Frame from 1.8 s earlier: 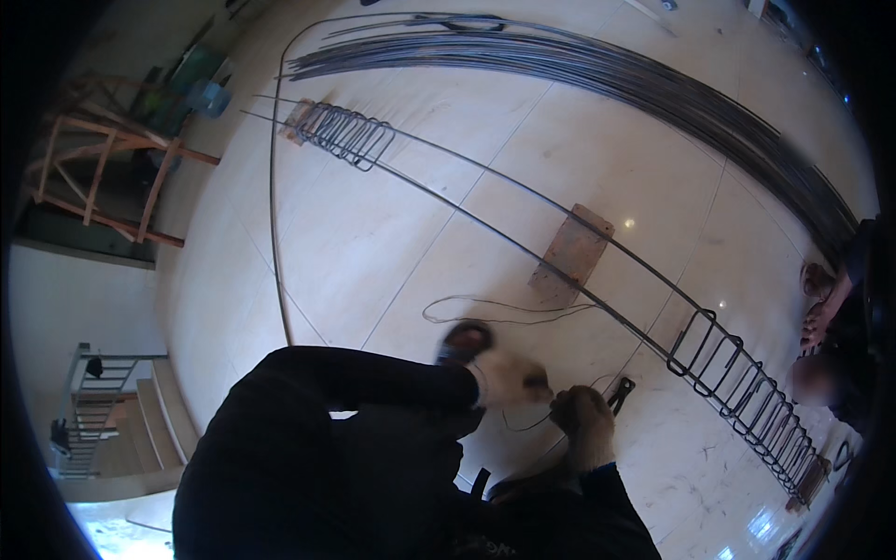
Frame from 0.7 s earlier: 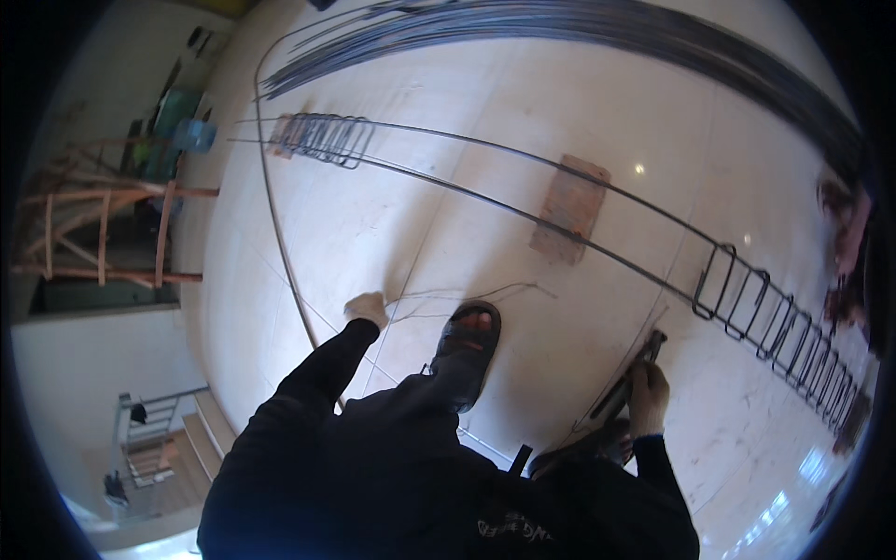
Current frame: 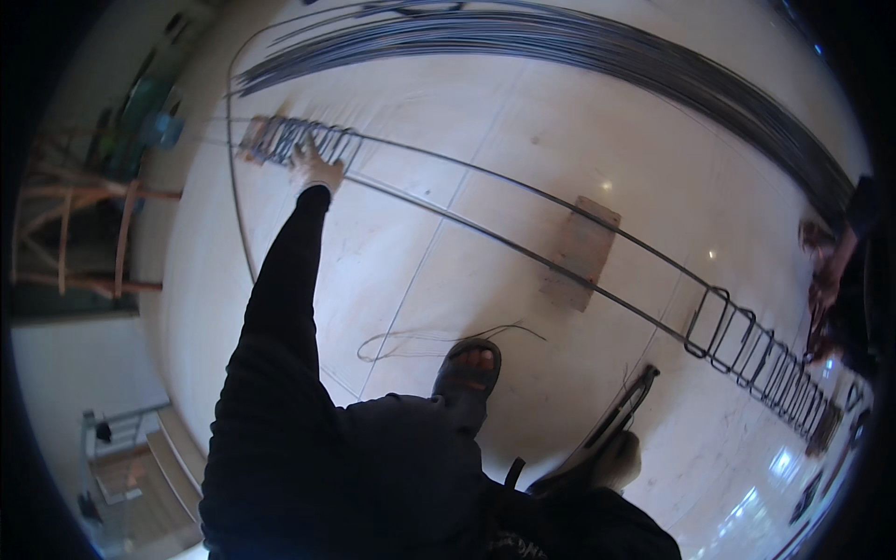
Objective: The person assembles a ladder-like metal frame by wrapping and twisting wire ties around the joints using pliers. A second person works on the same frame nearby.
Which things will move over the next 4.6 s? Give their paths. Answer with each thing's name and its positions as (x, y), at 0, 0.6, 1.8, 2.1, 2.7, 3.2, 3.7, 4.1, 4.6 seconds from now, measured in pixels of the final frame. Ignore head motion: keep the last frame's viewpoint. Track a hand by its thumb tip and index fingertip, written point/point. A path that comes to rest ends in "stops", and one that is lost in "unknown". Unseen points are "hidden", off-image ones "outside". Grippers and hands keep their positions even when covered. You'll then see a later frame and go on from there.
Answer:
bunch of rectangular steel stirrups: (347, 151) (369, 164) (529, 228) stops
rectangular steel stirrup: hidden hidden (325, 161) (370, 176) (472, 194) (459, 192) stops
rectangular steel stirrup: hidden hidden (312, 161) (355, 176) (449, 190) (433, 184) (372, 168) stops
short piece of tie wire: (616, 413) (620, 413) (620, 402) (619, 399) (613, 413) (616, 399) (616, 393) (617, 398) (616, 402)
left hand: (334, 166)/(307, 139) (360, 181)/(350, 183) (305, 171)/(293, 159) (341, 180)/(336, 166) (451, 208)/(448, 209) (440, 193)/(429, 198) (372, 172)/(369, 172) (518, 233)/(502, 211) (454, 191)/(436, 165)

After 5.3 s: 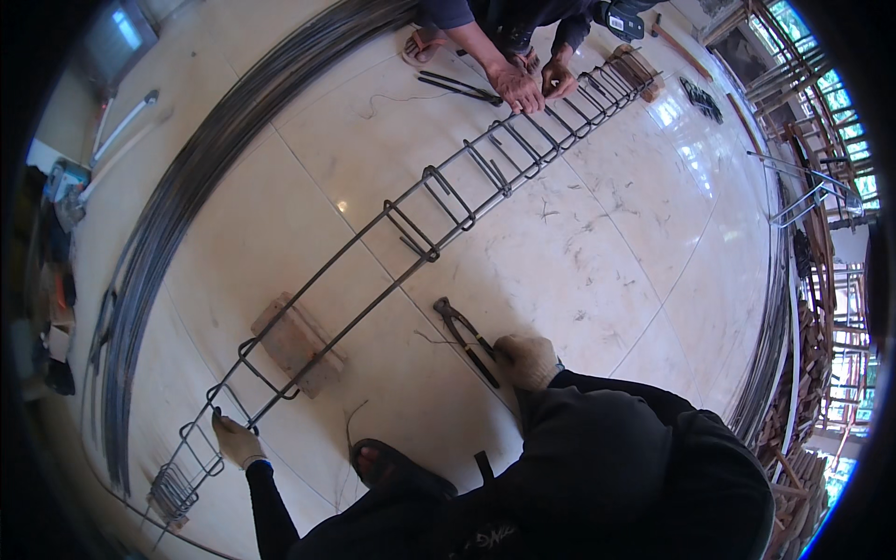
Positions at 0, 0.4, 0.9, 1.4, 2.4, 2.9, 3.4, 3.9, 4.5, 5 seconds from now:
reddish brick: (298, 344) (298, 344) (298, 344) (298, 344) (317, 332) (303, 334) (278, 373) (268, 380) stops
short piece of tie wire: (455, 343) (460, 340) (489, 334) (454, 432) stops
left hand: (220, 418)/(212, 410) (258, 377)/(247, 378) (273, 361)/(265, 369) (260, 383)/(258, 386) (228, 377)/(224, 340) (219, 385)/(217, 344) (214, 385)/(212, 344) (216, 390)/(217, 349) (265, 348)/(248, 338) (280, 385)/(276, 388)
right hand: (500, 353)/(499, 348) (503, 349)/(501, 347) (507, 348)/(505, 345) (396, 394)/(394, 375) (372, 341)/(362, 321) (341, 347)/(335, 318) (303, 378)/(291, 358) (315, 381)/(310, 372) (277, 353)/(271, 338) (270, 321)/(278, 312)

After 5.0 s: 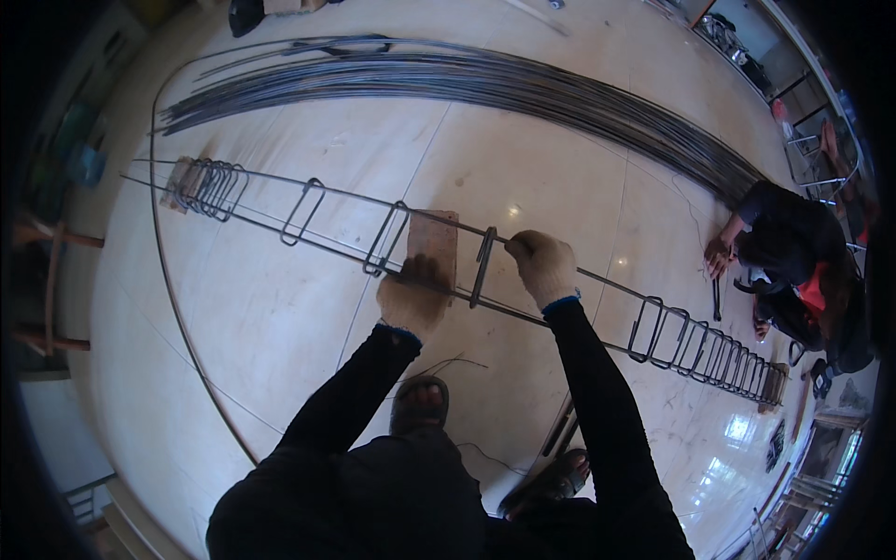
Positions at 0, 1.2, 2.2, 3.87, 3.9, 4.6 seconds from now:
black pincer pliers: (563, 423) (563, 423) (563, 423) (571, 402) (573, 400) (558, 400)
reddish brick: (431, 255) (418, 252) (407, 251) (550, 297) stops
bunch of rectangular steel stirrups: (483, 267) (501, 262) (543, 281) (623, 325) (623, 325) (629, 329)
left hand: (441, 276)/(432, 271) (441, 294)/(383, 272) (418, 281)/(366, 262) (606, 346)/(638, 286) (606, 345)/(637, 286) (607, 355)/(646, 292)
right hand: (510, 242)/(514, 245) (498, 274)/(496, 284) (531, 292)/(538, 303) (553, 423)/(565, 405) (555, 421)/(565, 406) (547, 422)/(551, 414)

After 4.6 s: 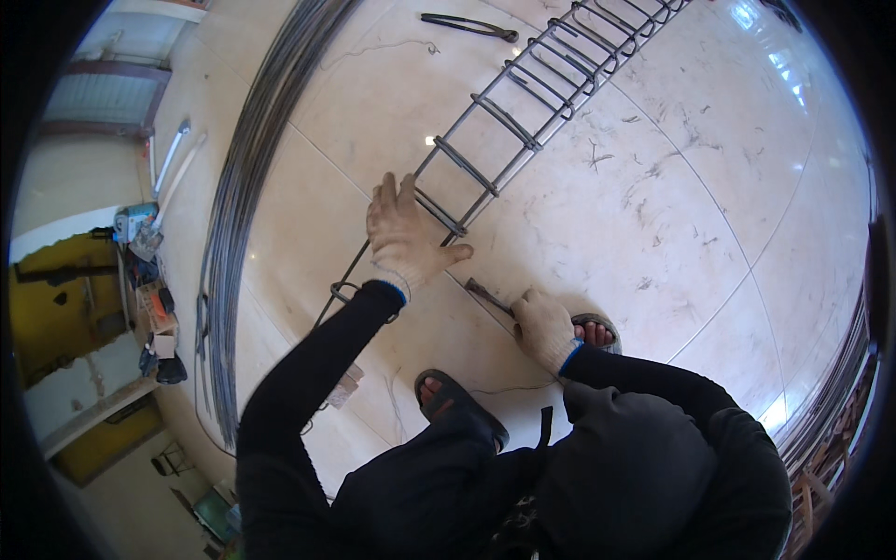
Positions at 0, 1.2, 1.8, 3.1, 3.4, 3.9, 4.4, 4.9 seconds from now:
black pincer pliers: (501, 305) (508, 281) (505, 259) (493, 255) (488, 253) (504, 232) (496, 229) (492, 249)
left hand: (462, 248)/(405, 176) (470, 227)/(437, 192) (434, 202)/(401, 182) (418, 196)/(402, 174) (417, 197)/(403, 175) (438, 239)/(411, 225) (436, 253)/(429, 259) (438, 236)/(435, 256)
right hand: (522, 324)/(518, 314) (520, 299)/(511, 276) (505, 279)/(501, 260) (503, 280)/(496, 267) (500, 275)/(494, 263) (514, 271)/(506, 256) (498, 264)/(494, 250) (514, 277)/(507, 262)

